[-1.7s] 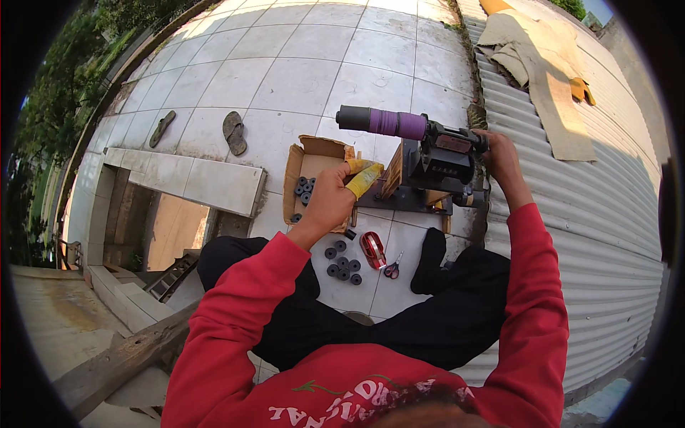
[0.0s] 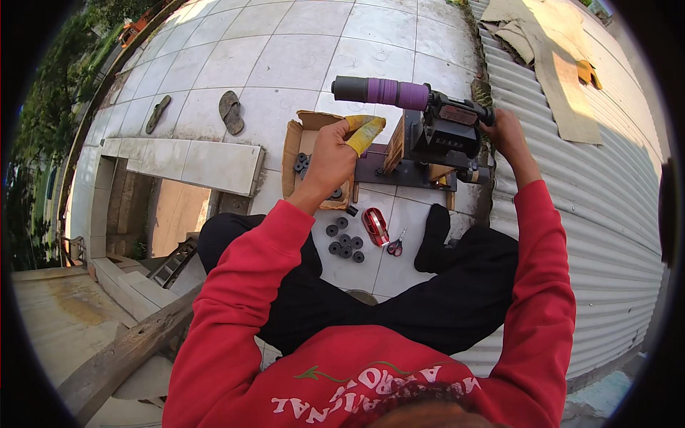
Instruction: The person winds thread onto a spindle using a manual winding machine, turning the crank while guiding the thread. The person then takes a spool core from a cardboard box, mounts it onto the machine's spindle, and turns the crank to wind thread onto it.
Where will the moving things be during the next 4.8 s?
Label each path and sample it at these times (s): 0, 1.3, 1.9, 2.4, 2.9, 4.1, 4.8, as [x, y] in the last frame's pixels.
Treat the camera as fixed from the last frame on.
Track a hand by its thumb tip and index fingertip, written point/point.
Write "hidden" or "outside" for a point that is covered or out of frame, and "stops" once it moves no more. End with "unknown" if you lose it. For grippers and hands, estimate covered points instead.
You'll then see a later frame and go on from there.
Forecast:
black crank handle of the winding machine: [489, 118] [486, 153] [491, 118] [499, 125] [482, 132] [499, 121] [490, 152]
right hand: [477, 123]/[480, 114] [482, 163]/[481, 152] [479, 125]/[477, 113] [497, 134]/[497, 125] [477, 150]/[478, 140] [496, 131]/[496, 121] [486, 163]/[492, 156]

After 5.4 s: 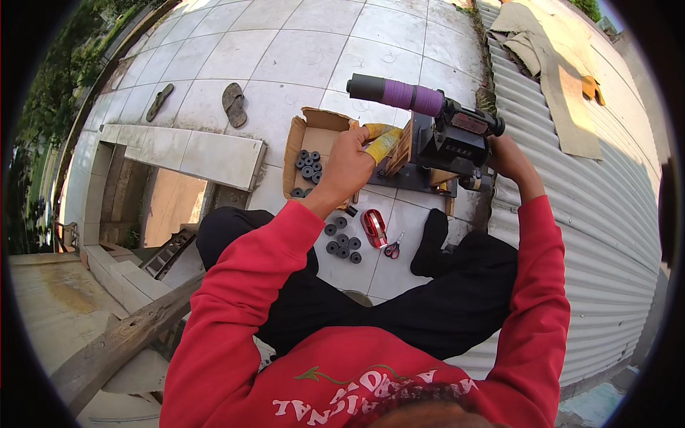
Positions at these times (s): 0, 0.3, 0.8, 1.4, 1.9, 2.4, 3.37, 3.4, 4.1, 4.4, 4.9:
black crank handle of the winding machine: [495, 137] [501, 147] [492, 128] [500, 119] [497, 155] [494, 128] [491, 131] [490, 130] [508, 129] [496, 123] [487, 159]
right hand: [479, 153]/[482, 145] [498, 153]/[502, 145] [480, 148]/[480, 138] [497, 123]/[496, 112] [494, 164]/[494, 153] [483, 137]/[483, 129] [479, 142]/[479, 131] [478, 144]/[479, 134] [500, 140]/[502, 133] [490, 128]/[487, 118] [482, 172]/[482, 164]

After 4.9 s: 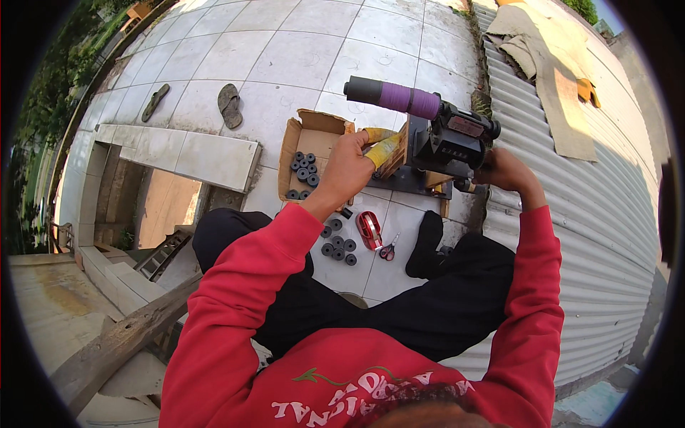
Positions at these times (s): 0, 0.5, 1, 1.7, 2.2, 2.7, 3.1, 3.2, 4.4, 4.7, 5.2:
black crank handle of the winding machine: [485, 163] [500, 124] [495, 161] [486, 161] [498, 125] [491, 165] [498, 129] [492, 129] [497, 155] [505, 141] [504, 137]
left hand: [390, 148]/[393, 140] [389, 147]/[392, 138] [386, 145]/[388, 137] [381, 143]/[382, 135] [378, 144]/[382, 137] [381, 143]/[382, 135] [376, 145]/[379, 136] [374, 145]/[377, 136] [378, 137]/[380, 127] [377, 137]/[379, 127] [380, 136]/[385, 124]
right hand: [480, 176]/[480, 168] [496, 126]/[497, 117] [487, 172]/[491, 165] [481, 173]/[482, 165] [495, 126]/[493, 115] [487, 174]/[490, 166] [491, 126]/[488, 115] [485, 134]/[484, 126] [497, 166]/[502, 156] [500, 151]/[504, 144] [500, 142]/[503, 131]

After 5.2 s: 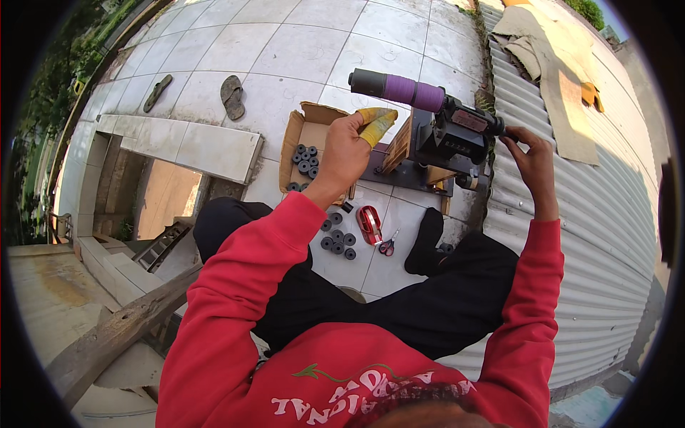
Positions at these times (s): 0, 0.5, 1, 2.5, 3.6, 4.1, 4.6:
black crank handle of the winding machine: [508, 134] [505, 121] [499, 123] [503, 176] stops
left hand: [384, 129]/[390, 117] [385, 127]/[389, 113] [388, 122]/[389, 106] [358, 263]/[358, 261] [345, 176]/[361, 179] [365, 250]/[364, 248] [356, 183]/[368, 182]
right hand: [504, 140]/[507, 129] [502, 122]/[500, 112] [493, 124]/[492, 112] [485, 183]/[476, 169] [340, 263]/[333, 256] [385, 165]/[384, 146] [353, 265]/[343, 255]

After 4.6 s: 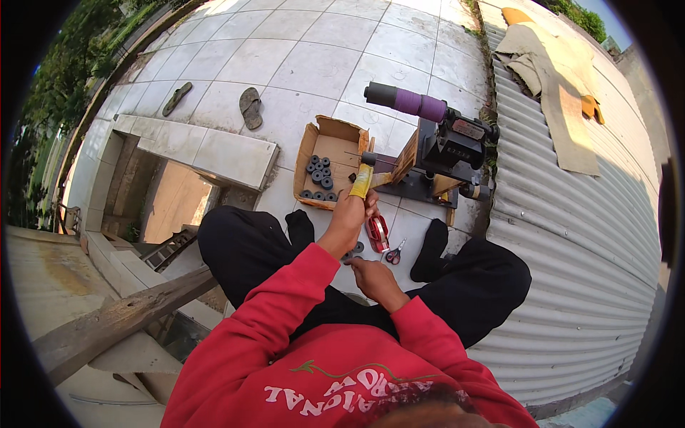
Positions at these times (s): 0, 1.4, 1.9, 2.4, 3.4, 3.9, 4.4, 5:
left hand: [367, 187]/[379, 188] [359, 252]/[355, 247] [368, 188]/[381, 187] [359, 231]/[358, 222] [360, 184]/[364, 176] [372, 239]/[376, 235] [363, 174]/[378, 167] [359, 239]/[356, 228]
right hand: [362, 267]/[353, 259] [403, 163]/[390, 156] [375, 268]/[369, 264] [390, 184]/[379, 175] [369, 240]/[361, 234] [410, 157]/[399, 149] [369, 273]/[364, 271] [397, 180]/[384, 173]

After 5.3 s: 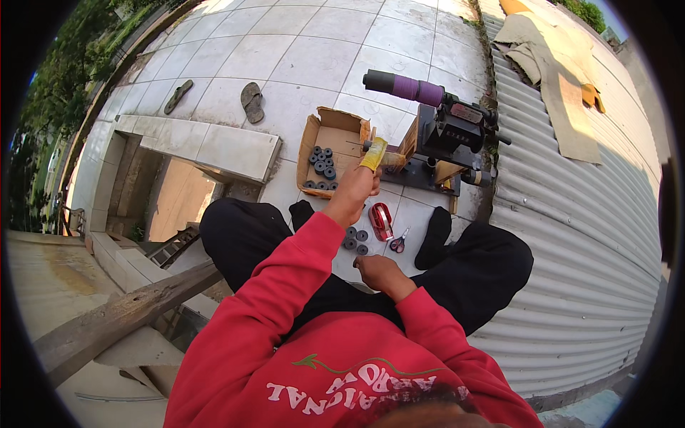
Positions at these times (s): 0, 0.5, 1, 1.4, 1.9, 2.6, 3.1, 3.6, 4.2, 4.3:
left hand: [377, 165]/[389, 160] [364, 237]/[362, 227] [379, 184]/[389, 187] [359, 209]/[357, 197] [377, 200]/[383, 200] [375, 170]/[381, 162] [372, 221]/[375, 218] [357, 175]/[360, 163] [372, 242]/[371, 238] [370, 241]/[368, 235]
right hand: [369, 261]/[361, 256] [406, 159]/[395, 148] [393, 217]/[391, 208] [397, 173]/[390, 167] [397, 244]/[390, 236] [366, 255]/[360, 248] [411, 170]/[410, 156] [369, 238]/[363, 231] [409, 151]/[400, 143] [405, 159]/[397, 150]

